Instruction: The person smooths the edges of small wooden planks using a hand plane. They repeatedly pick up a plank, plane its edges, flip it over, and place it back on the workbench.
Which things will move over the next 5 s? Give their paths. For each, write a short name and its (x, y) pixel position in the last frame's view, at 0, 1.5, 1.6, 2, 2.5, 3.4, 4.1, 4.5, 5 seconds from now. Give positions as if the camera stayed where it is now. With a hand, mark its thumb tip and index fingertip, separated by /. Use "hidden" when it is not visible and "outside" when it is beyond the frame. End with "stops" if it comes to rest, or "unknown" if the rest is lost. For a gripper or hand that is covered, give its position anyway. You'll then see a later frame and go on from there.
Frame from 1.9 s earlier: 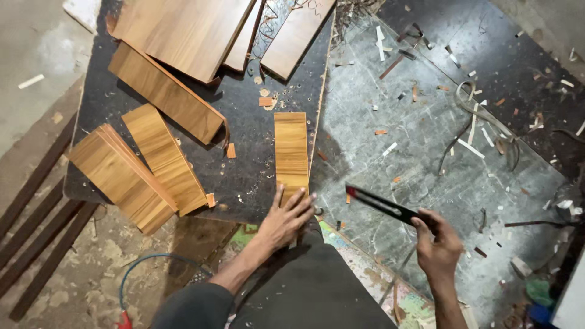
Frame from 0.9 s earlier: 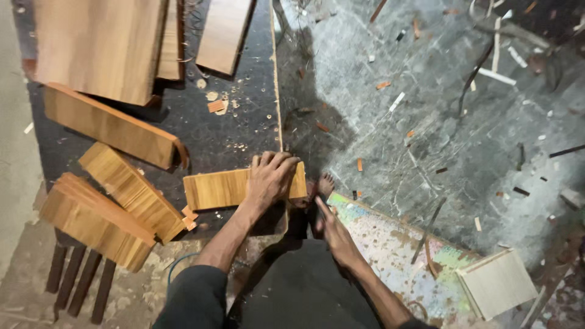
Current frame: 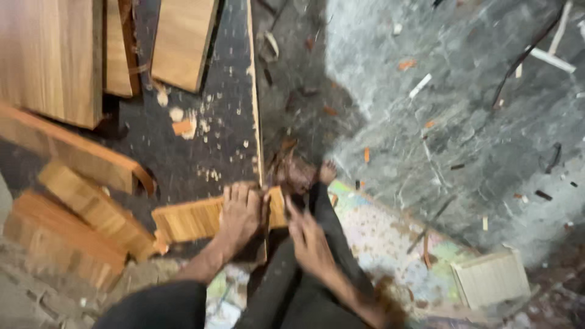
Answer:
black plane blade with red end: (292, 208) (347, 203) (321, 190) (362, 192) (343, 226) (306, 258) (368, 253) (197, 217) (136, 225)
small wooden plank: (219, 216) (218, 208) (222, 205) (291, 163) (268, 189) (207, 213) (237, 203) (166, 212) (101, 227)
stack of small wooden planks: (64, 241) (64, 241) (64, 241) (64, 241) (64, 241) (64, 241) (64, 241) (64, 241) (76, 229)
left hand: (264, 195)/(258, 191) (274, 209)/(268, 185) (237, 209)/(215, 193) (166, 228)/(149, 213) (255, 193)/(251, 181) (192, 172)/(139, 157) (279, 218)/(253, 169) (68, 243)/(40, 234) (65, 229)/(34, 226)
right hand: (292, 221)/(290, 198) (327, 193)/(329, 177) (310, 189)/(309, 170) (342, 171)/(342, 158) (341, 212)/(344, 191) (275, 250)/(273, 227) (351, 212)/(359, 192) (183, 218)/(169, 185) (126, 228)/(101, 203)

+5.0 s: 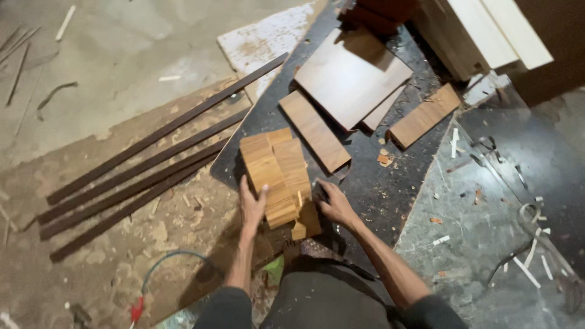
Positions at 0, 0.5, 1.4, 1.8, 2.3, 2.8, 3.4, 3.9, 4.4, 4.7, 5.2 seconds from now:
black plane blade with red end: (324, 199) (433, 268) (418, 262) (412, 251) (464, 303) (440, 288) (429, 227) (419, 228) (519, 234) (470, 238) (411, 243)
small wooden plank: (314, 131) (306, 125) (372, 235) (380, 230) (380, 229) (369, 246) (361, 253) (364, 251) (370, 243) (386, 217) (393, 212)
left hand: (271, 175)/(242, 161) (330, 176)/(355, 152) (419, 225)/(410, 223) (419, 224)/(412, 224) (416, 243)/(417, 217) (405, 263)/(405, 221) (388, 231)/(383, 228) (393, 235)/(389, 231) (406, 222)/(401, 217) (459, 231)/(445, 217) (422, 255)/(401, 224)
right hand: (314, 198)/(315, 174) (423, 240)/(425, 223) (421, 265)/(414, 252) (417, 266)/(406, 253) (449, 272)/(441, 262) (456, 289)/(447, 270) (450, 247)/(438, 230) (436, 231)/(433, 230) (519, 233)/(516, 230) (477, 249)/(482, 238) (411, 220)/(410, 221)

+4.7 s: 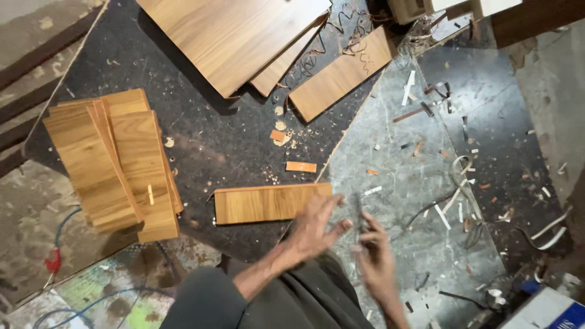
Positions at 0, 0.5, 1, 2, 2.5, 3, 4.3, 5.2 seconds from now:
black plane blade with red end: (360, 227) (291, 236) (203, 230) (198, 240) (208, 232) (165, 211) (329, 286) (310, 281)
small wooden plank: (272, 203) (271, 203) (273, 203) (270, 203) (271, 204) (271, 203) (306, 235) (278, 206)
left hand: (346, 222)/(340, 201) (295, 254)/(276, 219) (201, 256)/(195, 256) (194, 266)/(192, 255) (206, 250)/(202, 258) (177, 213)/(182, 217) (238, 179)/(235, 166) (282, 193)/(271, 161)
right hand: (364, 239)/(370, 228) (302, 204)/(303, 204) (237, 206)/(231, 187) (244, 202)/(234, 193) (228, 207)/(223, 197) (243, 198)/(238, 191) (332, 257)/(327, 259) (302, 270)/(323, 255)

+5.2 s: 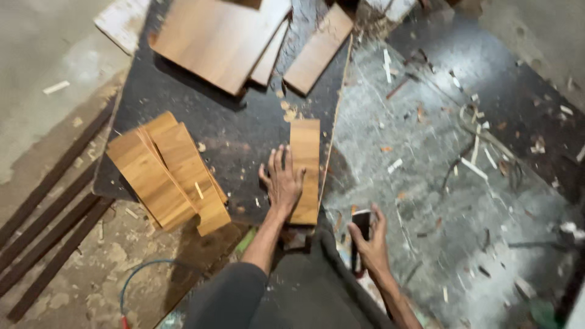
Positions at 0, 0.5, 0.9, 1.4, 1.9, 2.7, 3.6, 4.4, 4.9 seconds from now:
black plane blade with red end: (360, 239) (340, 248) (346, 167) (367, 68) (339, 184) (410, 254) (354, 201) (334, 255) (339, 169)
small wooden plank: (304, 171) (307, 171) (309, 176) (309, 180) (308, 176) (303, 174) (306, 185) (307, 178) (308, 184)
left hand: (305, 164)/(286, 140) (301, 161)/(289, 142) (299, 171)/(291, 154) (299, 175)/(289, 157) (300, 171)/(289, 153) (300, 181)/(296, 166) (247, 149)/(250, 145) (306, 154)/(290, 137) (299, 166)/(290, 149)
right hand: (349, 231)/(364, 214) (316, 223)/(334, 207) (318, 151)/(335, 143) (372, 92)/(373, 93) (321, 186)/(325, 181) (432, 253)/(434, 251) (335, 207)/(346, 190) (317, 239)/(336, 224) (314, 159)/(333, 145)

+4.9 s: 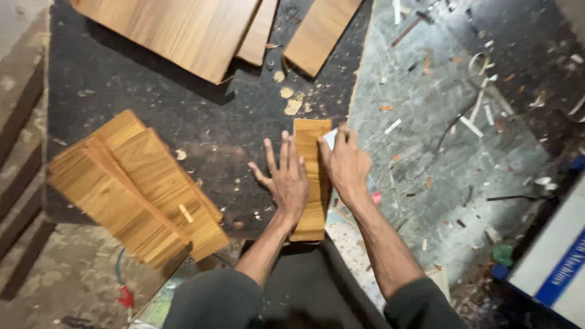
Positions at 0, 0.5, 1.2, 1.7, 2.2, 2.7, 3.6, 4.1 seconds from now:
black plane blade with red end: (349, 164) (410, 23) (353, 177) (348, 201) (420, 256) (347, 222) (368, 242) (330, 212)
small wooden plank: (312, 179) (310, 180) (308, 170) (306, 169) (305, 163) (287, 168) (285, 167) (290, 186)
left hand: (300, 157)/(289, 136) (301, 153)/(289, 133) (318, 234)/(309, 193) (322, 229)/(315, 195) (322, 207)/(338, 189) (330, 191)/(344, 181) (335, 229)/(353, 194) (300, 226)/(237, 206)
right hand: (319, 151)/(342, 132) (425, 54)/(427, 52) (324, 192)/(327, 188) (330, 220)/(334, 216) (432, 241)/(432, 238) (342, 219)/(337, 203) (384, 211)/(379, 217) (334, 191)/(321, 196)

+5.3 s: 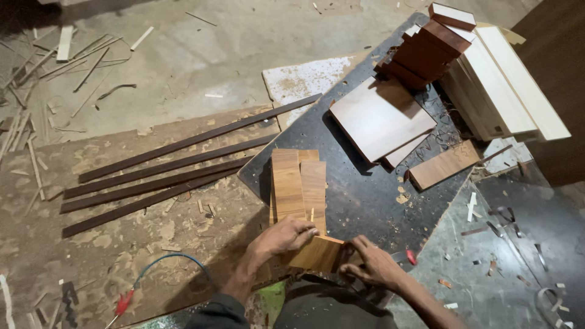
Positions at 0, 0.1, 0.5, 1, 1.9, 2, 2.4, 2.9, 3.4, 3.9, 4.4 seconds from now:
black plane blade with red end: (399, 259) (406, 253) (394, 259) (380, 267) (462, 313) (452, 315) (455, 302) (440, 290) (432, 282) (439, 282) (479, 286)
small wooden plank: (317, 254) (319, 258) (336, 206) (309, 190) stops
small wooden plank: (444, 164) (444, 164) (444, 164) (444, 164) (440, 259) (407, 269) (384, 267) (388, 264) stops
left hand: (315, 237)/(318, 236) (314, 234)/(319, 233) (249, 182)/(240, 176) (287, 191)/(264, 181) (403, 297)/(402, 263) (376, 306)/(373, 272) (393, 280)/(384, 261) (402, 259)/(396, 259) (403, 267)/(395, 267) (407, 268)/(399, 269) (403, 262)/(395, 262)
right hand: (346, 262)/(349, 243) (345, 257)/(345, 234) (337, 198)/(339, 196) (372, 209)/(360, 222) (466, 292)/(461, 280) (471, 294)/(462, 281) (462, 304)/(449, 286) (452, 289)/(444, 272) (444, 275)/(439, 274) (453, 268)/(448, 266) (490, 272)/(486, 269)

